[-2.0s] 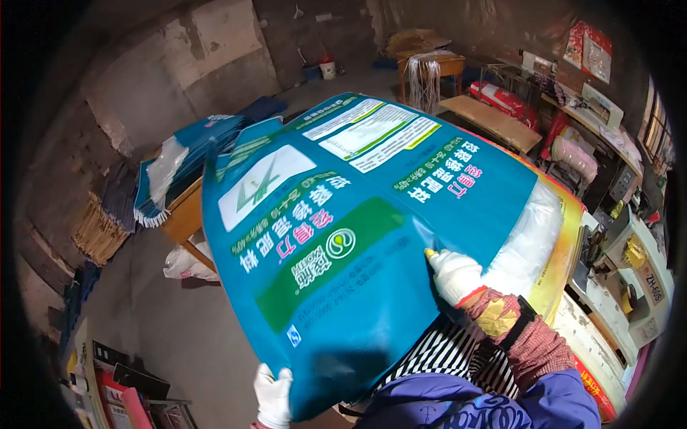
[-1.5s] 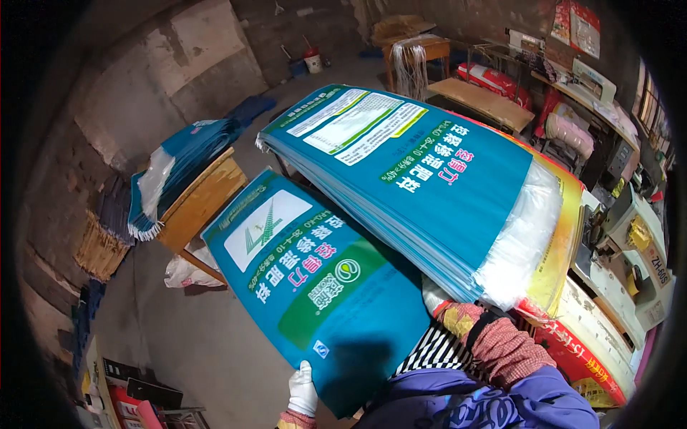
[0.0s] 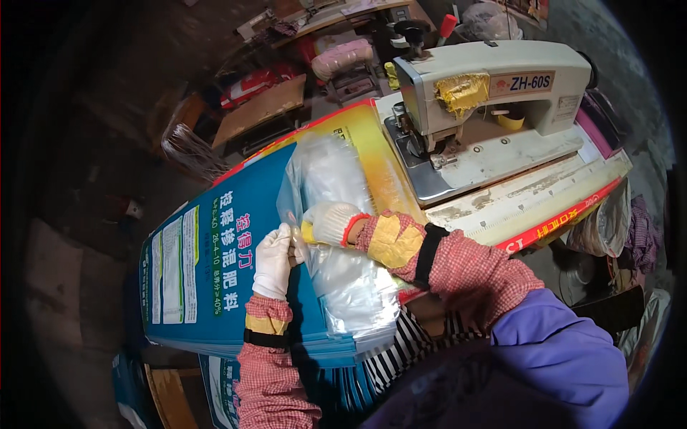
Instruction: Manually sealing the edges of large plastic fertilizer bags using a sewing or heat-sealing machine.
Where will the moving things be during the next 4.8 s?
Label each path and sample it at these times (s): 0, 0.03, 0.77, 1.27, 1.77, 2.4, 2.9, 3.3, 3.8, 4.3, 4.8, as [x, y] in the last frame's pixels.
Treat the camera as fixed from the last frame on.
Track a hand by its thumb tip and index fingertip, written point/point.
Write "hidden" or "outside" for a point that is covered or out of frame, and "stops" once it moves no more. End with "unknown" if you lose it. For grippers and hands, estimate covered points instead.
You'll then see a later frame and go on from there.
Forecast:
teal fertilizer bag with clear liner: [231, 257] [228, 259] [234, 258] [230, 283] [261, 334] [272, 310] [297, 267] [410, 276] [390, 274] [366, 280] [462, 274]
left hand: [290, 226]/[294, 233] [289, 226]/[294, 233] [213, 260]/[216, 260] [207, 355]/[210, 358] [295, 305]/[293, 293] [265, 195]/[273, 171] [271, 79]/[273, 71] [313, 59]/[306, 62] [329, 68]/[321, 72] [310, 60]/[294, 64] [372, 147]/[371, 143]
right hand: [306, 245]/[313, 230] [302, 247]/[311, 232] [319, 390]/[304, 364] [281, 198]/[271, 216] [253, 241]/[265, 216] [269, 301]/[259, 269] [317, 377]/[314, 364] [453, 311]/[463, 303] [447, 241]/[445, 211] [419, 273]/[419, 259] [484, 282]/[478, 275]

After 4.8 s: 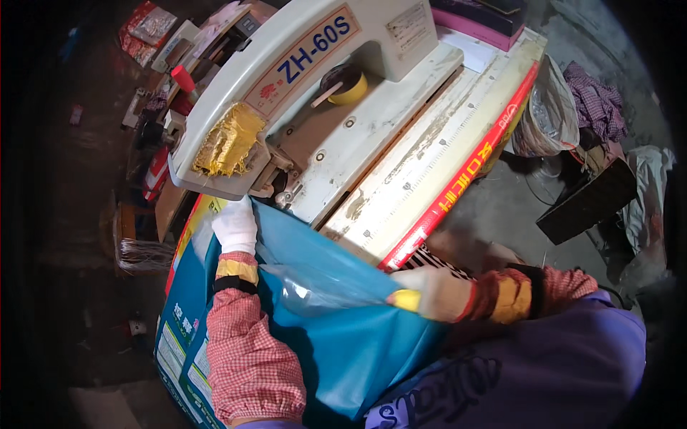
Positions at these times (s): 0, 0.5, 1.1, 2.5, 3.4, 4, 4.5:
teal fertilizer bag with clear liner: [338, 327] [337, 324] [314, 322] [227, 292] [229, 331] [227, 300] [239, 308]
left hand: [241, 206]/[240, 201] [241, 198]/[243, 188] [261, 228]/[265, 221] [329, 390]/[310, 388] [279, 301]/[221, 311] [367, 398]/[360, 397] [388, 394]/[381, 389]
right hand: [390, 301]/[387, 291] [415, 302]/[403, 291] [412, 304]/[456, 299] [296, 242]/[283, 234] [286, 234]/[285, 232] [309, 290]/[304, 280] [306, 261]/[310, 239]

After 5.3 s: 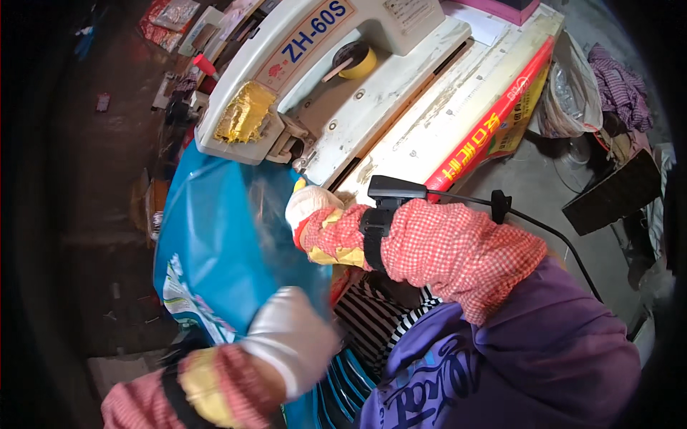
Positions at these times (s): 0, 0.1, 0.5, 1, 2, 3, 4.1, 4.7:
teal fertilizer bag with clear liner: [225, 241] [224, 228] [227, 245] [233, 245] [253, 255] [244, 261] [195, 211] [183, 244]
left hand: [303, 338]/[295, 335] [343, 311]/[334, 310] [300, 353]/[291, 349] [251, 304]/[219, 281] [382, 307]/[364, 299] [385, 309]/[368, 307] [291, 203]/[290, 202] [165, 355]/[160, 350]
right hand: [310, 189]/[313, 186] [304, 181]/[304, 193] [317, 192]/[314, 204] [301, 218]/[298, 213] [317, 203]/[319, 199] [306, 212]/[304, 196] [297, 192]/[288, 187] [268, 218]/[260, 211]

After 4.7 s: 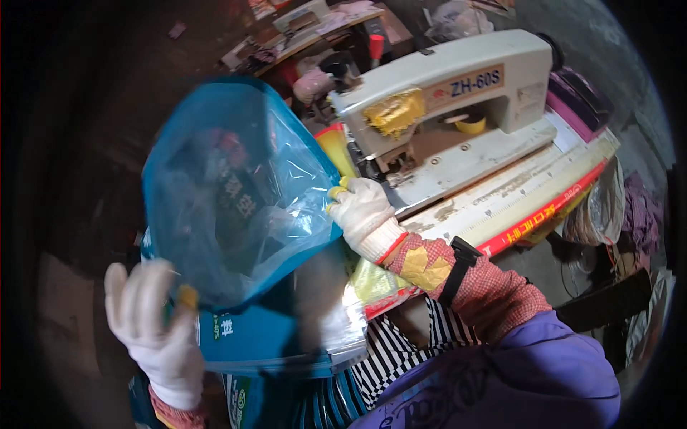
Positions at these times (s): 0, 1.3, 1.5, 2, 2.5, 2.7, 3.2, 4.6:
teal fertilizer bag with clear liner: [236, 198] [242, 332] [234, 360] [233, 374] [220, 379] [235, 367] [212, 400] [261, 420]
left hand: [181, 307]/[185, 300] [242, 424]/[252, 425] outside outside outside outside outside outside
right hand: [340, 216]/[333, 206] [312, 428]/[295, 428] [332, 330]/[325, 323] [299, 297]/[299, 293] [304, 328]/[301, 325] [265, 353]/[261, 355] [308, 287]/[289, 279] [329, 344]/[326, 339]

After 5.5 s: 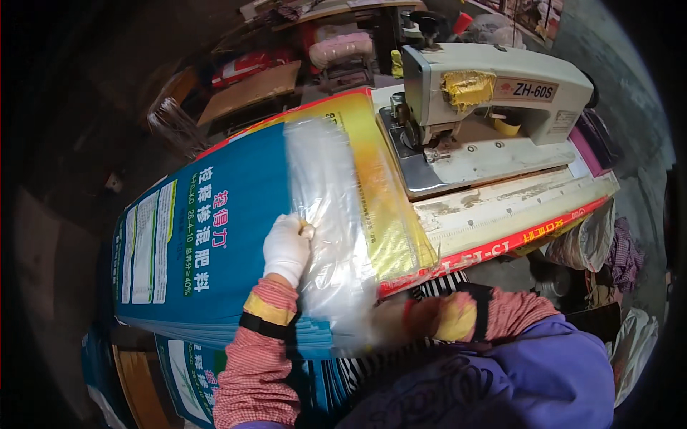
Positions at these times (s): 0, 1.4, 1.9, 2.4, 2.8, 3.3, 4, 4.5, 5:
teal fertilizer bag with clear liner: [215, 231] [212, 239] [211, 251] [229, 313] [232, 333] [229, 298] [299, 256] [334, 253] [318, 315]
left hand: [312, 230]/[299, 227] [189, 248]/[186, 255] [207, 366]/[204, 372] [286, 272]/[286, 248] [295, 240]/[297, 240] [232, 139]/[229, 142] [342, 38]/[336, 41] [354, 45]/[349, 46] [340, 74]/[334, 73]
right hand: [354, 353]/[343, 349] [296, 389]/[294, 369] [277, 164]/[263, 193] [248, 226]/[243, 226] [256, 326]/[246, 294] [242, 298]/[248, 274] [427, 255]/[445, 224] [421, 254]/[421, 239] [398, 275]/[390, 249]

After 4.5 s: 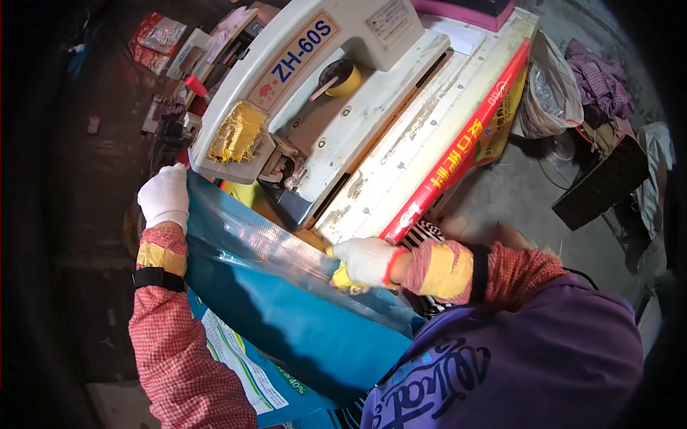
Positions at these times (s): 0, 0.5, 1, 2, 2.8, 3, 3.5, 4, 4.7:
teal fertilizer bag with clear liner: [295, 300] [314, 345] [329, 301] [286, 271] [231, 228] [230, 246] [233, 230] [248, 255] [246, 250]
left hand: [171, 177]/[173, 176] [199, 178]/[198, 178] [256, 190]/[257, 178] [218, 172]/[217, 165] [310, 284]/[286, 264] [269, 334]/[249, 329] [312, 239]/[298, 227] [237, 267]/[239, 269] [271, 265]/[255, 279]
right hand: [332, 278]/[332, 260] [304, 317]/[294, 297] [399, 268]/[389, 252] [322, 229]/[328, 223] [302, 208]/[300, 205] [306, 211]/[302, 211] [304, 213]/[297, 211] [300, 221]/[285, 221] [273, 211]/[302, 217]

